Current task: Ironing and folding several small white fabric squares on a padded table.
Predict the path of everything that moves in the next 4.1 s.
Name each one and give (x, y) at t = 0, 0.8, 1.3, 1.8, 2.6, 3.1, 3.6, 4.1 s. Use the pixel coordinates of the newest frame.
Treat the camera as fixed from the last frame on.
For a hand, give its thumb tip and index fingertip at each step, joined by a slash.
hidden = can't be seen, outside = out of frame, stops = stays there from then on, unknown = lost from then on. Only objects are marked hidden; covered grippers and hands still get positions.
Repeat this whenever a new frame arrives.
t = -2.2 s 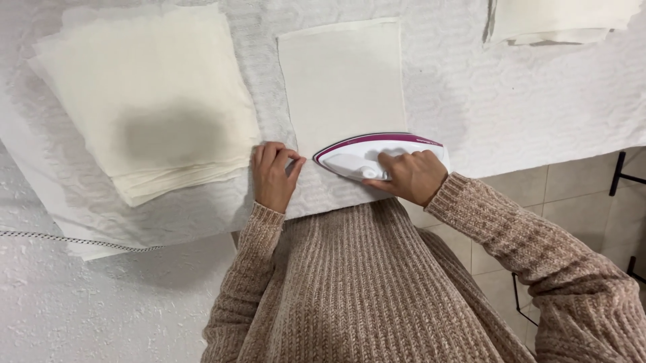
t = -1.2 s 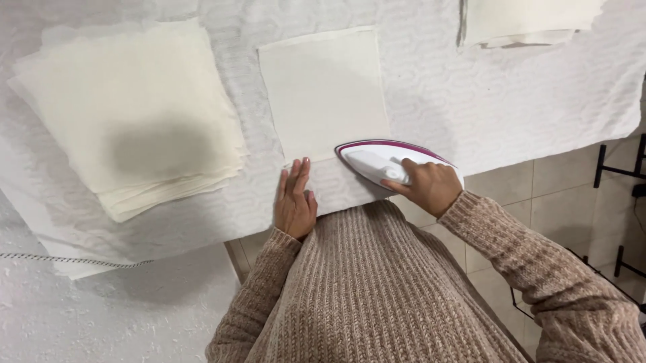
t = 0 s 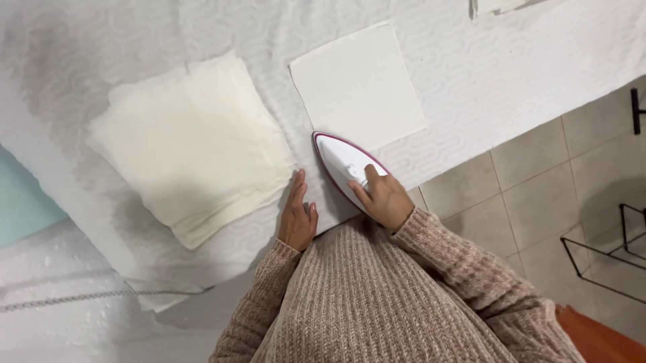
white and magenta iron: (351, 171) (383, 158) (481, 118) outside stops
white fabric square: (357, 93) (357, 93) (357, 93) (365, 58) outside outside stops
white fabric square: (194, 144) (194, 144) (194, 144) (194, 144) (194, 144) (194, 144) (194, 144) (165, 41)
left hand: (314, 199)/(306, 180) (327, 191)/(329, 167) (338, 105)/(329, 82) (357, 34)/(351, 18) outside (318, 97)/(318, 91) (243, 115)/(238, 100) (198, 105)/(200, 92)
right hand: (351, 185)/(366, 179) (372, 170)/(389, 171) (455, 137)/(468, 145) (389, 70)/(419, 30) outside (480, 83)/(499, 50) (259, 106)/(248, 97) (253, 91)/(251, 89)

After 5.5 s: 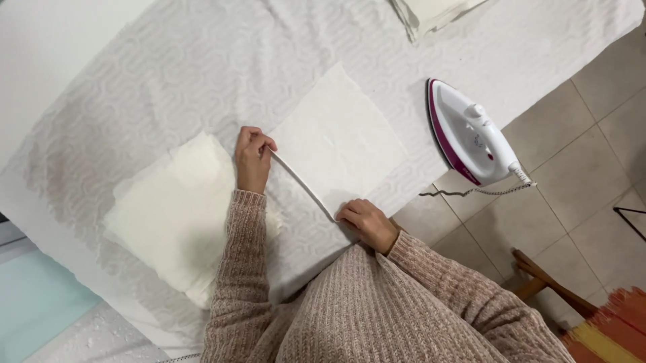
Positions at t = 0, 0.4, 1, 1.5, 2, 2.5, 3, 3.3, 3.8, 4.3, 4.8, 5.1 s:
white and magenta iron: (469, 131) (469, 131) (355, 177) (359, 116) (347, 110) (333, 127) (335, 125) (298, 142) (381, 150) (372, 160) (343, 186) (449, 140)
white fabric square: (338, 143) (333, 143) (367, 141) stops
left hand: (266, 145)/(272, 150) (265, 141)/(254, 126) (257, 142)/(240, 125) (242, 159)/(222, 146) (241, 162)/(221, 148) (297, 150)/(279, 129) (302, 146)/(277, 127) (242, 165)/(210, 150) (318, 166)/(304, 145) (324, 174)/(310, 152) (278, 202)/(255, 190) (361, 218)/(362, 211)
right hand: (339, 219)/(341, 217) (477, 126)/(486, 113) (353, 194)/(366, 175) (348, 119)/(365, 122) (332, 106)/(351, 115) (321, 128)/(340, 124) (323, 122)/(342, 124) (290, 147)/(308, 134) (366, 157)/(388, 154) (363, 159)/(379, 168) (340, 201)/(357, 185) (444, 144)/(459, 145)

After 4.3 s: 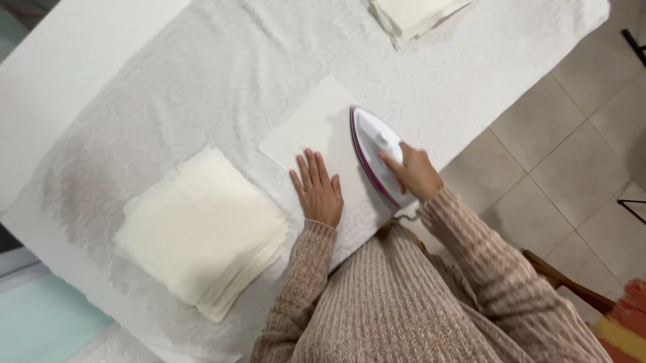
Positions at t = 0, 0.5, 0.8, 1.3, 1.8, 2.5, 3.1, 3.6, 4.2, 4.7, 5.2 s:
white and magenta iron: (382, 155) (351, 184) (456, 130) (522, 84) stops
left hand: (332, 174)/(316, 153) (290, 205)/(266, 195) (372, 215)/(372, 208) (381, 206)/(380, 206) (386, 206)/(383, 205) (374, 211)/(375, 205) (375, 203)/(373, 205) (373, 202)/(373, 206) (386, 216)/(386, 204) (401, 208)/(386, 194) (404, 206)/(387, 192)
right hand: (373, 155)/(388, 163) (351, 200)/(365, 183) (451, 135)/(465, 135) (456, 137)/(452, 135) (453, 139)/(451, 140) (385, 204)/(384, 200) (379, 199)/(380, 193) (379, 198)/(380, 192) (380, 198)/(380, 190) (389, 189)/(390, 181) (405, 175)/(405, 170)

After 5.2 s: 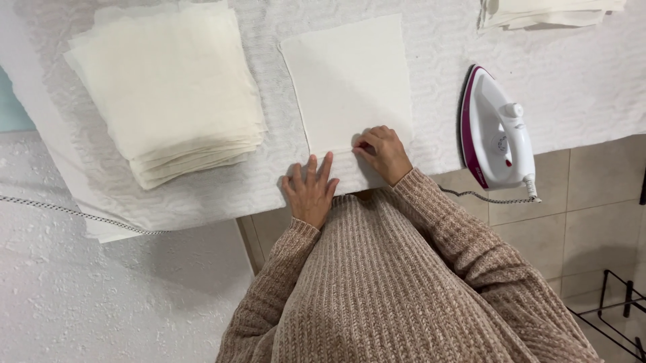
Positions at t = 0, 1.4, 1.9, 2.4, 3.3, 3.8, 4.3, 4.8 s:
white and magenta iron: (497, 129) (488, 117) (369, 175) (356, 177) (358, 161) stops
left hand: (337, 175)/(330, 152) (337, 165)/(327, 142) (335, 166)/(326, 141) (314, 167)/(315, 142) (302, 156)/(303, 136) (305, 160)/(305, 139) (297, 167)/(298, 144) (308, 170)/(317, 149)
right hand: (355, 150)/(359, 146) (491, 116)/(515, 101) (367, 180)/(383, 173) (346, 180)/(364, 184) (348, 164)/(365, 166) (347, 163)/(365, 166) (345, 154)/(363, 161) (350, 159)/(369, 164)

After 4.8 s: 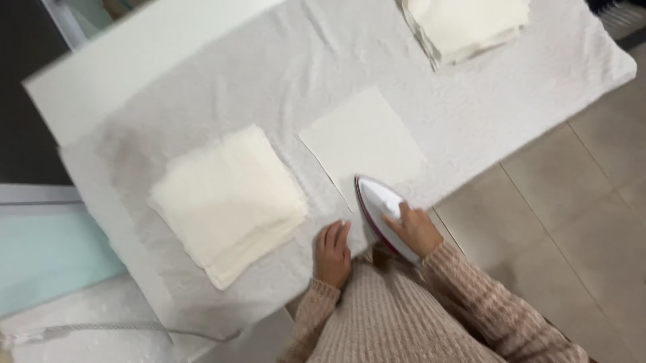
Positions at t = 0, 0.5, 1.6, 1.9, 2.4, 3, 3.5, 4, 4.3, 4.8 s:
white and magenta iron: (388, 216) (481, 169) (512, 159) (512, 159) (512, 159) (488, 169) (443, 205) (437, 211) (431, 209) (468, 195)
left hand: (345, 241)/(348, 221) (379, 234)/(365, 209) (407, 227)/(396, 209) (410, 225)/(397, 205) (418, 220)/(412, 200) (413, 217)/(406, 196) (396, 223)/(394, 204) (385, 242)/(373, 224) stops
right hand: (380, 219)/(398, 216) (475, 177)/(490, 163) (422, 192)/(422, 187) (423, 192)/(422, 186) (413, 192)/(416, 184) (481, 184)/(496, 164) (443, 216)/(457, 205) (436, 228)/(441, 208) (433, 225)/(437, 207) (470, 205)/(479, 189)

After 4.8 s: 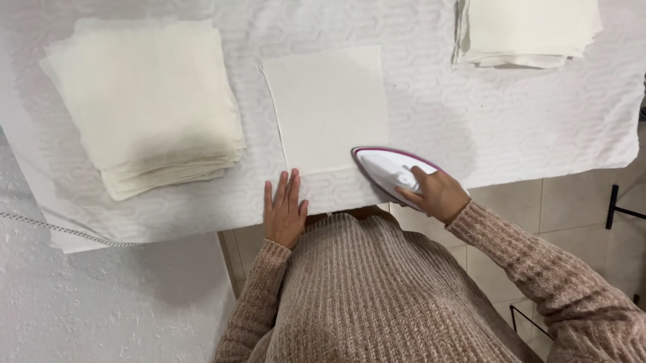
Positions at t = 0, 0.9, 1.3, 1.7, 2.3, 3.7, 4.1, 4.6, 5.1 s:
white and magenta iron: (402, 177) (356, 181) (418, 181) (454, 166) (473, 177) stops
white fabric square: (328, 109) (328, 109) (328, 109) (328, 109) (328, 109) (337, 134) (308, 154) (297, 156) (299, 152)
left hand: (307, 198)/(298, 175) (305, 199)/(294, 177) (301, 196)/(287, 174) (288, 179)/(260, 160) (283, 164)/(264, 153) (264, 125)/(263, 99) (246, 141)/(243, 119) (307, 90)/(316, 74) (309, 89)/(314, 86)
right hand: (399, 189)/(414, 179) (351, 196)/(362, 180) (417, 188)/(432, 176) (441, 162)/(461, 150) (368, 153)/(368, 152) (322, 205)/(323, 204) (296, 212)/(303, 207) (346, 170)/(360, 162) (340, 152)/(353, 139)

